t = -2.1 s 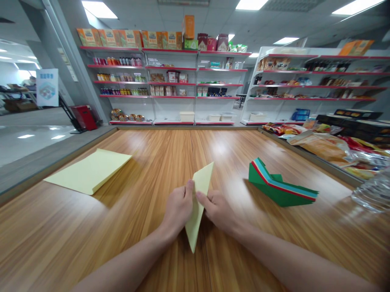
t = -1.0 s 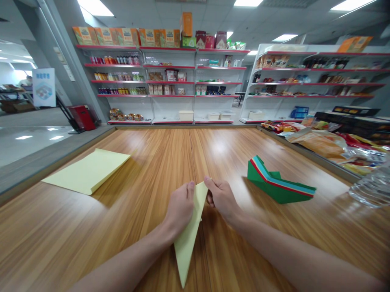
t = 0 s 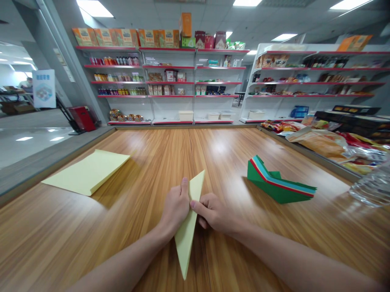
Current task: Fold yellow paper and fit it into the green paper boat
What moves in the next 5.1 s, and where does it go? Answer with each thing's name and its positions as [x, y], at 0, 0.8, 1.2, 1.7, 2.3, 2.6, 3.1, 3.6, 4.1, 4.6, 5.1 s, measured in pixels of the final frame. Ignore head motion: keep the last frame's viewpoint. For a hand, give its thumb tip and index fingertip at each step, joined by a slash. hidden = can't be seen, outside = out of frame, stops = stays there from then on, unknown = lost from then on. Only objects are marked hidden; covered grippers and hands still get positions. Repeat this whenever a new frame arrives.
folded yellow paper boat: [189, 221] [195, 205] [195, 198] [197, 196] [189, 189] [184, 216] [187, 228] [189, 233] [186, 231] [198, 210] [193, 201]
left hand: [191, 180]/[189, 199] [191, 177]/[202, 208] [189, 177]/[191, 197] [189, 178]/[191, 198] [181, 175]/[183, 194] [186, 176]/[184, 194] [194, 178]/[196, 200] [198, 182]/[201, 204] [200, 180]/[197, 202] [210, 198]/[208, 184] [194, 183]/[203, 183]
right hand: [190, 203]/[203, 229] [197, 189]/[203, 218] [189, 207]/[194, 234] [181, 238]/[188, 261] [193, 194]/[198, 213] [189, 202]/[199, 220] [194, 191]/[203, 215] [205, 183]/[211, 201] [206, 180]/[212, 200] [212, 174]/[212, 190] [200, 185]/[199, 194]

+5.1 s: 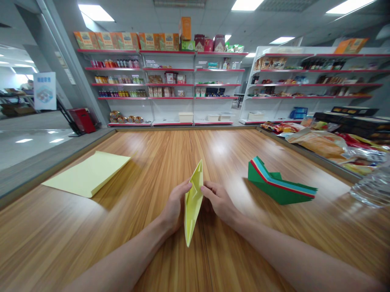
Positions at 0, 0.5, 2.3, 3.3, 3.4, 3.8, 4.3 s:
folded yellow paper boat: [194, 203] [198, 198] [188, 187] [188, 191] [189, 192] stops
stack of green, red and blue paper boats: [277, 185] [277, 185] [277, 185] [213, 196] stops
left hand: [195, 184]/[204, 184] [200, 195]/[201, 189] [183, 175]/[195, 181] [185, 174]/[194, 180] [188, 176]/[194, 181] [189, 176]/[194, 183] [191, 177]/[196, 186]
right hand: [201, 186]/[200, 195] [202, 189]/[203, 196] [224, 167]/[230, 166] [214, 175]/[206, 182] [215, 175]/[207, 179] stops

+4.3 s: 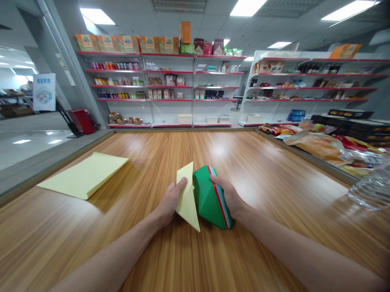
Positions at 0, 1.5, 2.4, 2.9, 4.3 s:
folded yellow paper boat: [187, 196] [182, 198] outside outside [180, 221]
stack of green, red and blue paper boats: [212, 197] [202, 195] hidden hidden [213, 230]
left hand: [188, 179]/[193, 187] [176, 175]/[191, 187] [127, 240]/[171, 284] [135, 245]/[175, 274] [180, 193]/[190, 200]

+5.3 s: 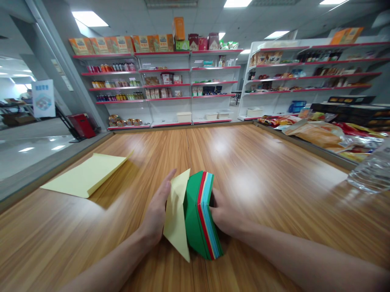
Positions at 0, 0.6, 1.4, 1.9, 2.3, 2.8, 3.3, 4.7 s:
folded yellow paper boat: hidden [178, 225] [182, 232] [184, 237] [181, 224] [195, 211] [186, 226] [187, 204]
stack of green, red and blue paper boats: [202, 215] [202, 221] [203, 228] [204, 233] [201, 221] [215, 208] [209, 225] [204, 205]
right hand: [194, 208]/[191, 193] [193, 214]/[189, 196] [192, 223]/[187, 202] [192, 234]/[184, 211] [191, 216]/[189, 197] [205, 196]/[199, 189] [197, 214]/[192, 204] [198, 190]/[195, 184]

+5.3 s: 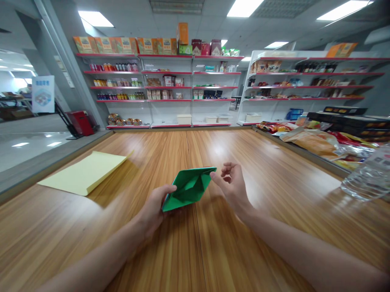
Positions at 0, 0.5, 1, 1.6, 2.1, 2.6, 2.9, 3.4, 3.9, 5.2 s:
folded yellow paper boat: [187, 204] [187, 203] [188, 205] [179, 207] [177, 226] [181, 221] [180, 221] [180, 221] [185, 232] [198, 225]
stack of green, red and blue paper boats: [188, 187] [190, 186] [188, 188] [186, 190] [194, 220] [197, 215] [198, 215] [198, 220] [202, 225] [217, 224]
left hand: [177, 186]/[184, 193] [168, 171]/[172, 183] [174, 179]/[174, 176] [172, 180]/[177, 177] [184, 194]/[185, 181] [185, 206]/[186, 177] [184, 204]/[188, 177] [187, 200]/[183, 177] [188, 198]/[190, 183] [190, 212]/[190, 184]
right hand: [213, 175]/[220, 166] [207, 178]/[204, 176] [205, 182]/[201, 175] [205, 184]/[198, 188] [190, 210]/[186, 208] [193, 201]/[189, 204] [195, 201]/[191, 205] [191, 209]/[185, 202] [193, 221]/[181, 213] unknown

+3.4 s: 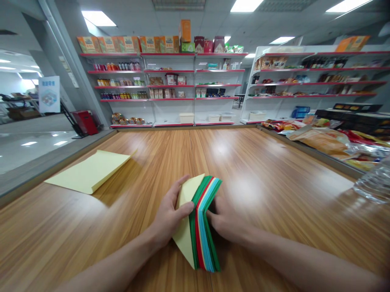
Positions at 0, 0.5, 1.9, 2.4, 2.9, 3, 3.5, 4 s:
folded yellow paper boat: [185, 222] [191, 233] [205, 226] [202, 219] [189, 236] [188, 247] [188, 245] [194, 245]
stack of green, red and blue paper boats: [204, 221] [208, 227] [225, 226] [222, 224] [208, 233] [206, 243] [207, 242] [210, 241]
left hand: [192, 201]/[188, 176] [193, 198]/[195, 183] [196, 213]/[196, 184] [192, 194]/[195, 193] [188, 189]/[195, 181] [192, 195]/[201, 190] [189, 194]/[197, 186] [197, 203]/[202, 196]
right hand: [197, 209]/[190, 202] [199, 222]/[186, 214] unknown

